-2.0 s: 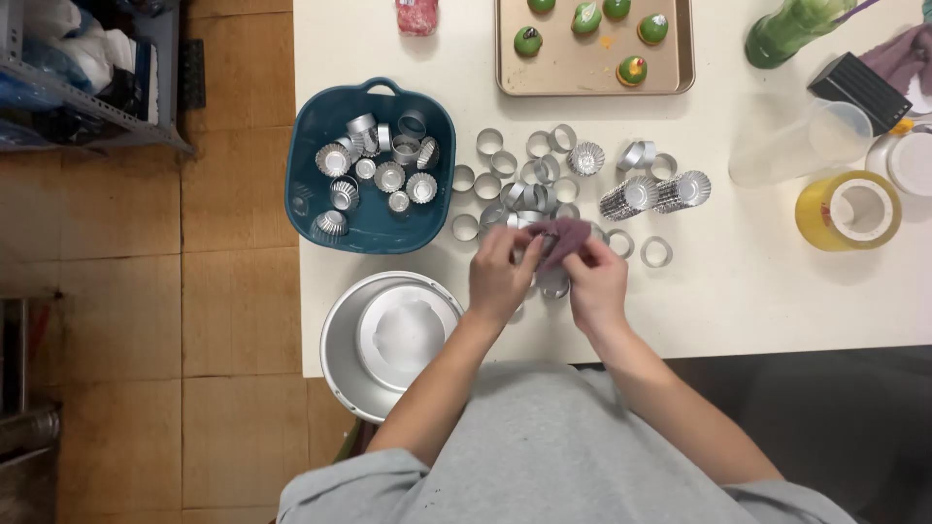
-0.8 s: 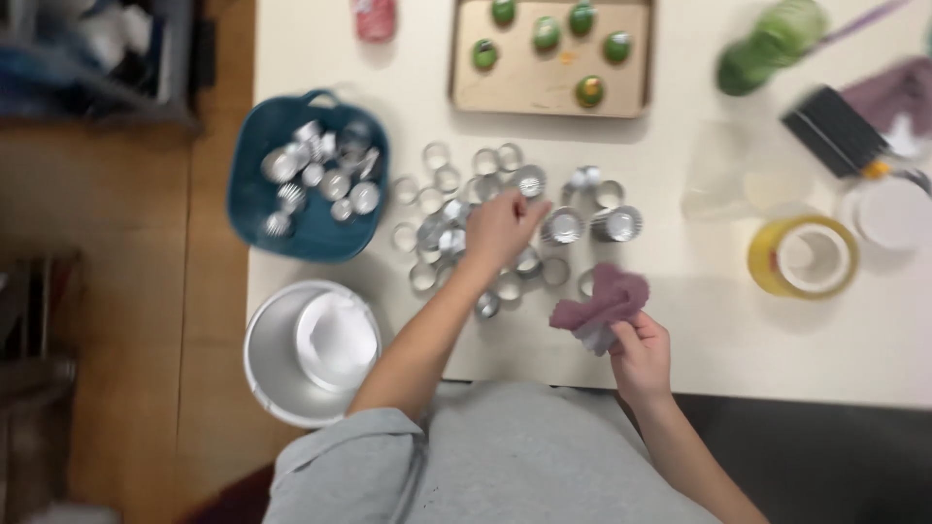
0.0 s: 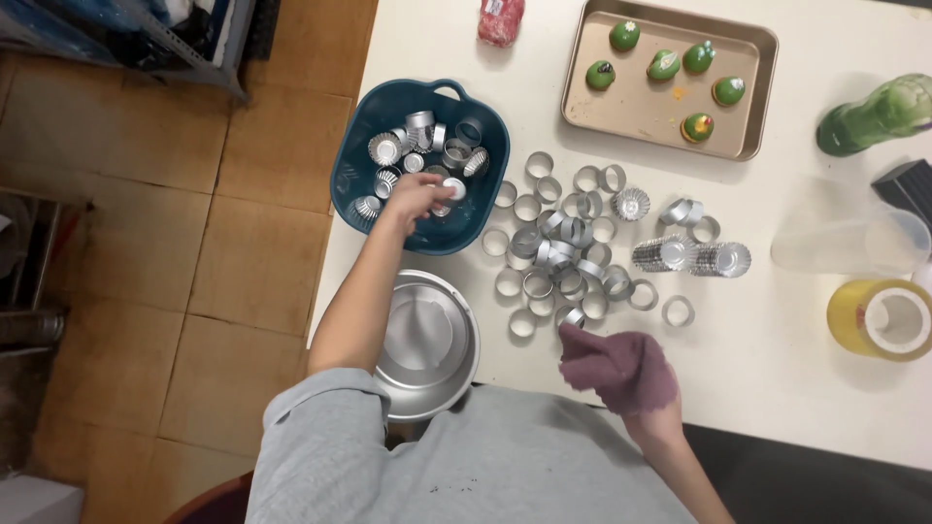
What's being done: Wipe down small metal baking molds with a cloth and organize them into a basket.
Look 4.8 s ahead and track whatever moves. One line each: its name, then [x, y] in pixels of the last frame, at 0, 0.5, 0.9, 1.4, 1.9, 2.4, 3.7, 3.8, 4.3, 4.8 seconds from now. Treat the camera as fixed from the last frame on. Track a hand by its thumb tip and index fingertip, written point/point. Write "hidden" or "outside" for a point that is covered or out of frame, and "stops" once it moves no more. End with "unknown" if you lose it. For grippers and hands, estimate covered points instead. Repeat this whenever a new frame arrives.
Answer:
purple cloth: [619, 367] [559, 290] [520, 249] [541, 245] [578, 273] [583, 321] [608, 337] [611, 342] [596, 339] [590, 330]
fluted metal tart mold: [453, 189] [431, 194] hidden hidden hidden [600, 296] [657, 245] stops
small fluted metal mold: [415, 209] [415, 209] [415, 209] [415, 209] [415, 209] [415, 209] [415, 209] [427, 196] [423, 170] [439, 182]
left hand: [454, 190]/[449, 183] [444, 198]/[437, 176] [500, 228]/[515, 210] [505, 228]/[524, 222] [565, 262]/[573, 252] [581, 298]/[570, 302] [420, 196]/[414, 183] [441, 217]/[417, 186] [416, 181]/[426, 163] [396, 160]/[402, 154]
right hand: [647, 346]/[617, 342] [574, 288]/[578, 263] [530, 254]/[520, 237] [505, 285]/[512, 269] [565, 288]/[568, 264] [589, 308]/[571, 319] [642, 341]/[623, 328] [652, 336]/[624, 321] [627, 338]/[609, 329] [625, 319]/[606, 323]

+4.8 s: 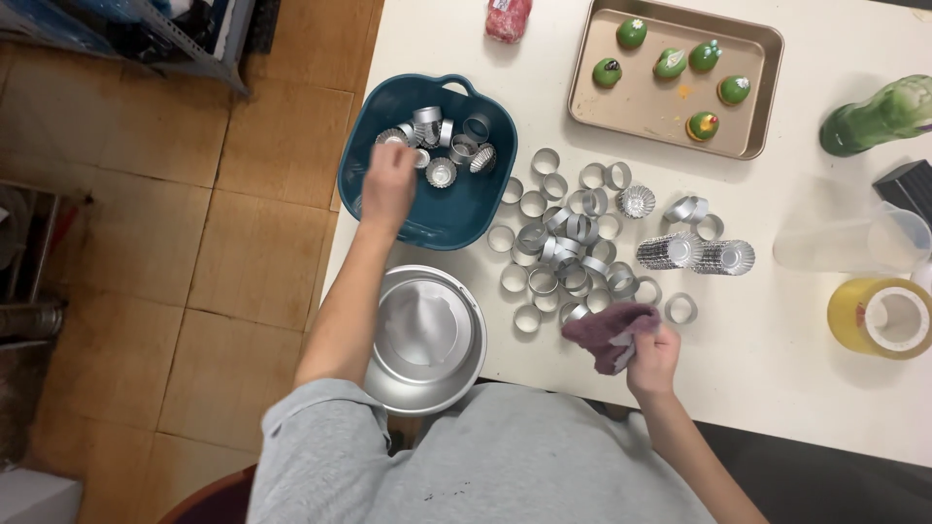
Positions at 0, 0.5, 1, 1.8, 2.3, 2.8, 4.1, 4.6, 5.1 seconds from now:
purple cloth: [609, 333] [567, 268] [585, 243] [599, 310] [624, 306] [690, 331] [636, 331] [617, 334] [621, 330]
teal plastic basket: [427, 162] [427, 162] [427, 162] [427, 162] [427, 162] [427, 162] [427, 162] [448, 188] [456, 199]
small fluted metal mold: [464, 191] [489, 210] [560, 242] [707, 308] [749, 287] hidden hidden hidden hidden
fluted metal tart mold: [372, 219] [372, 219] [372, 219] [372, 219] [372, 219] [372, 219] hidden [460, 258] [456, 211]
left hand: [410, 164]/[416, 158] [467, 188]/[463, 188] [564, 219]/[591, 219] [602, 260]/[587, 264] [646, 254]/[626, 261] [649, 229]/[629, 213] [413, 240]/[407, 225] [455, 267]/[450, 245] [459, 230]/[450, 193]
right hand: [645, 323]/[624, 326] [581, 265]/[587, 244] [570, 283]/[573, 281] [608, 275]/[607, 269] [645, 267]/[630, 279] [703, 312]/[712, 333] [651, 303]/[647, 291] [627, 305]/[623, 293] [631, 303]/[632, 292]

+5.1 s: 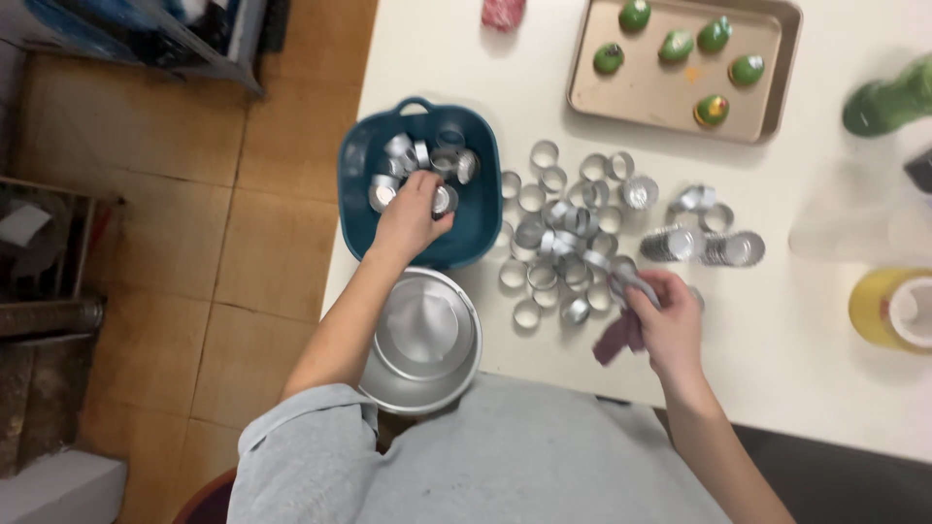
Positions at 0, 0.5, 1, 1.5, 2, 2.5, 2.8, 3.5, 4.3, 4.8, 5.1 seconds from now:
purple cloth: [623, 320] [557, 281] [590, 317] [611, 271] [627, 302] [604, 293] [579, 279] [544, 213] [564, 262] [578, 219] [596, 219]
teal plastic basket: [419, 185] [355, 143] stops
fluted metal tart mold: [443, 199] [507, 234] [592, 279] [605, 248] [616, 222] [613, 197] stops
fluted metal tart mold: [402, 189] [402, 189] [402, 189] [402, 189] [402, 189] [402, 189] [385, 182] [498, 191] [560, 224] [573, 226] [578, 227]
left hand: [454, 219]/[443, 182] [536, 257]/[550, 237] [536, 258]/[554, 240] [587, 264]/[575, 265] [575, 202]/[549, 209] [458, 156]/[448, 149] [410, 198]/[380, 193] [502, 213]/[524, 187] [532, 200]/[561, 200] [550, 234]/[546, 251] [566, 233]/[570, 250]
right hand: [634, 292]/[635, 279] [548, 286]/[541, 273] [586, 277]/[580, 272] [607, 280]/[612, 261] [624, 274]/[621, 272] [614, 291]/[615, 264] [595, 274]/[596, 252] [555, 229]/[548, 211] [570, 220]/[564, 209] [560, 242]/[562, 228] [582, 239]/[575, 237]

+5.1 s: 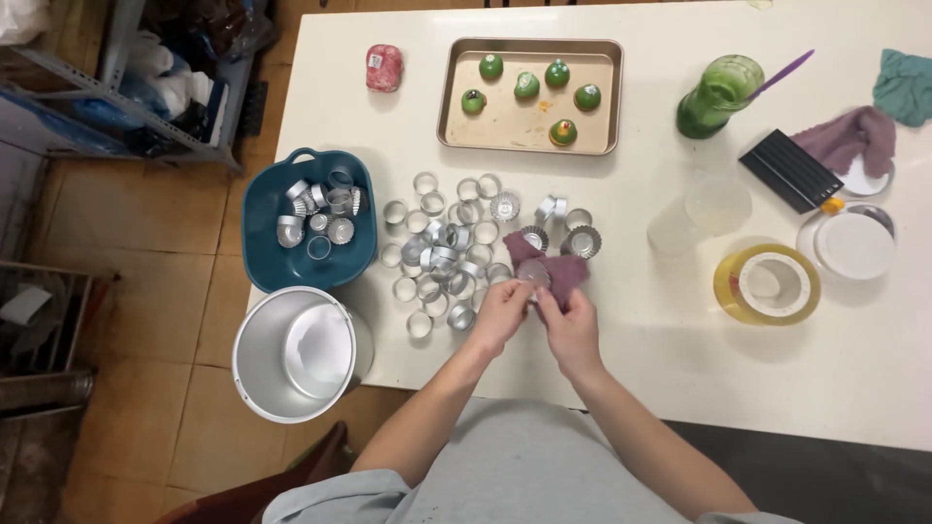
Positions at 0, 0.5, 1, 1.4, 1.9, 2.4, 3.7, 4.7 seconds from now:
purple cloth: [553, 269] [555, 336] [657, 344] [587, 337] [571, 328] [554, 318] [523, 275] [599, 342]
fluted metal tart mold: [533, 277] [532, 261] [538, 251] [558, 260] [558, 260] [558, 260] hidden hidden
fluted metal tart mold: [339, 230] [339, 230] [339, 230] [339, 230] [355, 222] hidden [469, 274] hidden
left hand: [531, 285]/[537, 301] [520, 261]/[516, 272] [534, 253]/[514, 266] [369, 230]/[359, 228] [378, 235]/[370, 229] [343, 221]/[347, 206] [464, 266]/[493, 258] [559, 235]/[536, 246]
right hand: [543, 288]/[538, 287] [595, 322]/[574, 316] [685, 327]/[663, 319] [618, 314]/[596, 304] [581, 327]/[582, 310] [564, 315]/[561, 301] [515, 280]/[512, 269] [616, 322]/[592, 312]

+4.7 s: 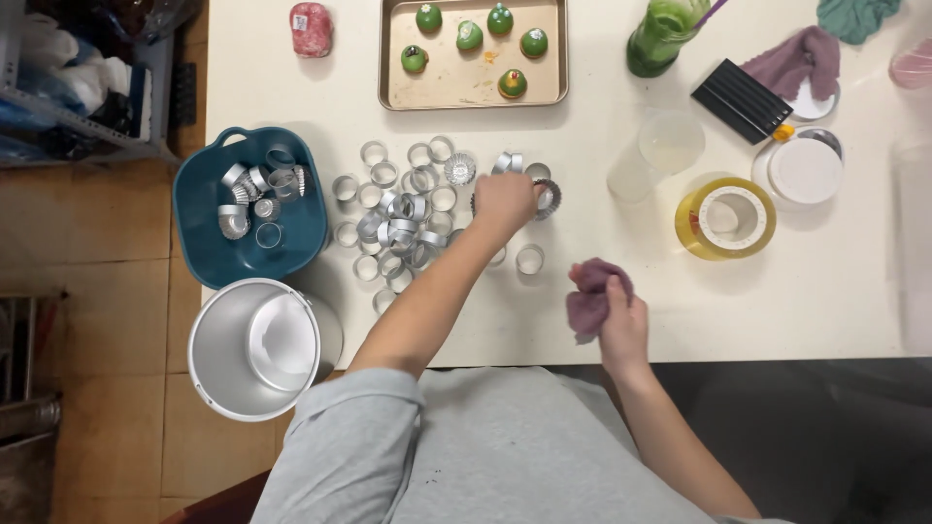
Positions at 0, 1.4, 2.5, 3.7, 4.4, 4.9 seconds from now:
purple cloth: [594, 298] [560, 306] [413, 207] [493, 240] [465, 253] [551, 291]
fluted metal tart mold: [242, 192] [317, 159] hidden [460, 239] hidden hidden
left hand: [548, 183]/[524, 198] [350, 191]/[343, 177] [388, 197]/[416, 191] [468, 245]/[466, 238] [483, 246]/[481, 245] [500, 187]/[495, 162]
right hand: [612, 277]/[586, 266] [569, 285]/[563, 283] [411, 243]/[419, 238] [504, 215]/[497, 219] [496, 237]/[474, 206] [573, 265]/[553, 258]

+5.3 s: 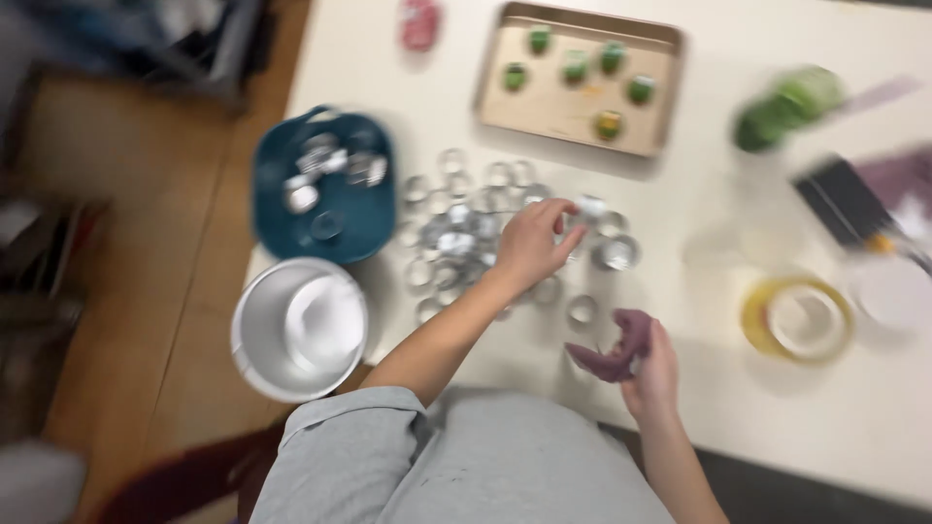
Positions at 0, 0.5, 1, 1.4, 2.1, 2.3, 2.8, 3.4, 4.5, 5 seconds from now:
purple cloth: [616, 348] [601, 358] [615, 365] [527, 321] [520, 296] [456, 249] [478, 237] [592, 280] [645, 289] [636, 272]
fluted metal tart mold: [300, 196] [325, 189] [348, 182] [361, 188] [381, 194] [381, 194] [381, 194] [381, 194] hidden hidden
small fluted metal mold: [326, 171] [326, 171] [326, 171] [326, 171] [308, 147] [379, 206] hidden hidden [625, 254] hidden
left hand: [577, 232]/[567, 212] [343, 199]/[339, 192] [359, 202]/[347, 170] [370, 192]/[368, 193] [374, 189]/[369, 163] [439, 238]/[449, 199] [460, 227]/[484, 215] [564, 274]/[552, 285] [424, 173]/[415, 177] [442, 195]/[434, 190]
right hand: [654, 325]/[631, 314] [597, 378]/[608, 363] [633, 346]/[627, 344] [539, 301]/[534, 296] [519, 287]/[530, 269] [463, 247]/[467, 231] [480, 259]/[474, 243] [574, 275]/[574, 275] [646, 277]/[664, 271] [626, 263]/[641, 260]

